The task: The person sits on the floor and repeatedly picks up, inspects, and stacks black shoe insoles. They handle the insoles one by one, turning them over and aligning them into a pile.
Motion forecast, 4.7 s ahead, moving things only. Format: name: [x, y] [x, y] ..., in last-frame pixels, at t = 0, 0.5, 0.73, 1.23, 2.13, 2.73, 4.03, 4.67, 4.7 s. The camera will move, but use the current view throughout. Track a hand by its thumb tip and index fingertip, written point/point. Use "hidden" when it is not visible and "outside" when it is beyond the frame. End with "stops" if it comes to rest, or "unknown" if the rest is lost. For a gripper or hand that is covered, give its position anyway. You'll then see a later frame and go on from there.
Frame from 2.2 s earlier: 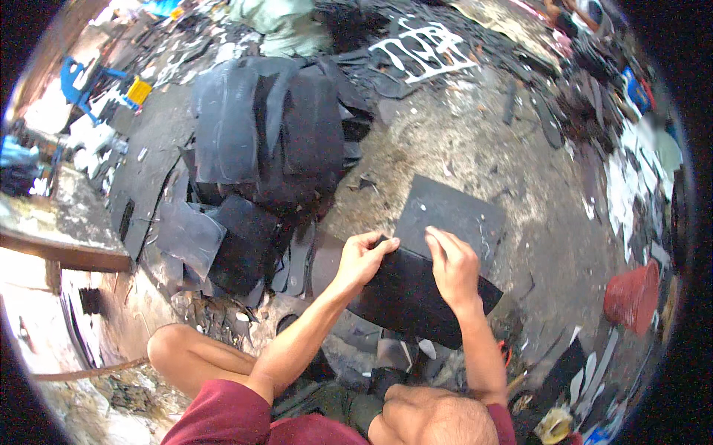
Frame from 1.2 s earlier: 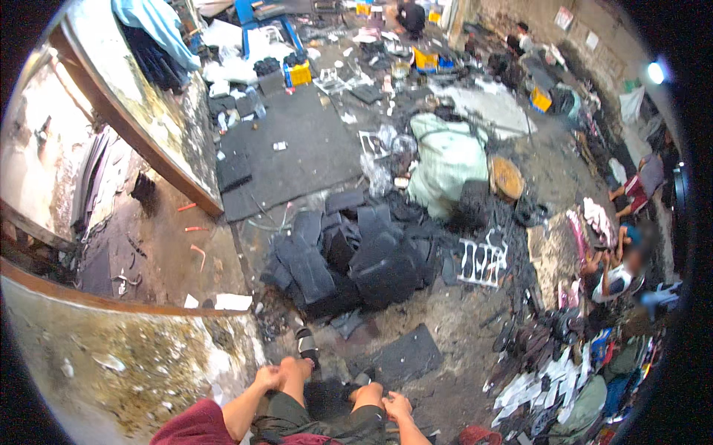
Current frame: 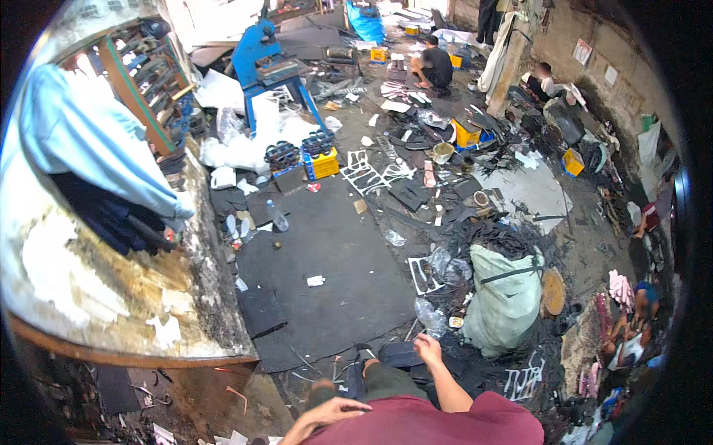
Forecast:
left hand: [362, 413]/[370, 409] [353, 237]/[356, 237] [344, 168]/[343, 164] [333, 166]/[329, 171] [368, 3]/[367, 3] [366, 1]/[368, 2] [377, 58]/[379, 62] [363, 73]/[362, 75] [365, 72]/[364, 74]
right hand: [414, 345]/[417, 339] [415, 252]/[417, 248] [432, 282]/[429, 285] [434, 152]/[433, 153] [400, 113]/[398, 116] [405, 51]/[407, 53] [346, 42]/[345, 44] [319, 63]/[323, 62] [320, 63]/[323, 61]

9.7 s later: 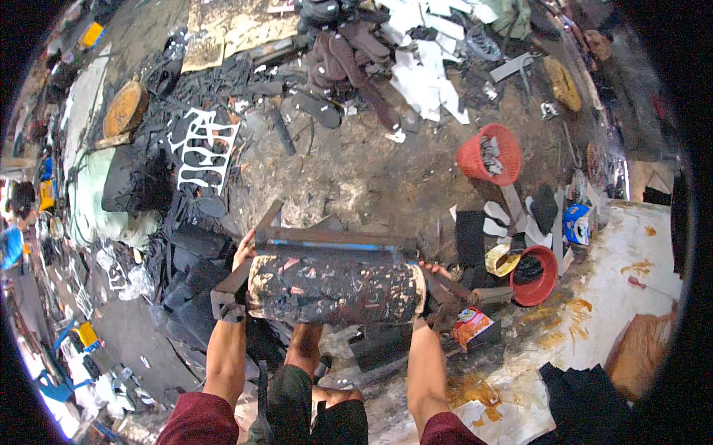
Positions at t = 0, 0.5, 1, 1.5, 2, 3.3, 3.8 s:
hand-cranked roller press: [336, 283] [329, 252] [352, 239] [346, 234] [340, 229] [348, 195] [336, 222]
black rubber sheet: hidden hidden [221, 306] [216, 303] [244, 318] [357, 171] hidden
black rubber sheet: hidden hidden hidden hidden hidden [200, 301] [326, 295]
left hand: [268, 245]/[268, 226] [254, 235]/[259, 229] [269, 344]/[263, 338] [229, 325]/[231, 337] [253, 339]/[247, 332] [214, 322]/[203, 335] [319, 320]/[293, 303]
right hand: [458, 273]/[449, 277] [444, 259]/[444, 257] [482, 263]/[482, 240] [471, 233]/[482, 235] [477, 223]/[488, 229] [433, 311]/[442, 306] [479, 215]/[485, 219]

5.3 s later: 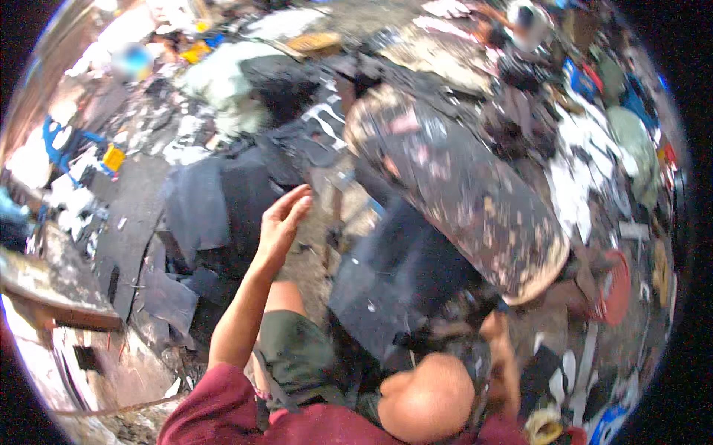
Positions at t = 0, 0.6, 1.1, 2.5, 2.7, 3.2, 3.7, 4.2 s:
hand-cranked roller press: [457, 198] [467, 203] [454, 197] [464, 200] [464, 196] [454, 211] [484, 199] [468, 190]
black rubber sheet: [200, 207] [226, 233] [420, 238] hidden hidden hidden hidden hidden
black rubber sheet: hidden hidden hidden [239, 217] [264, 228] [294, 315] [305, 316] [398, 253]
left hand: [304, 206]/[293, 189] [222, 255]/[207, 252] [263, 208]/[243, 194] [241, 257]/[212, 240] [250, 260]/[234, 235] [271, 328]/[255, 299] [269, 338]/[262, 315] [343, 245]/[347, 221]
right hand: [486, 302]/[492, 287] [604, 307]/[621, 292] [442, 354]/[441, 347] [498, 394]/[510, 388] [601, 334]/[612, 328] [625, 292]/[633, 288] [636, 261]/[642, 242] [575, 229]/[581, 216]

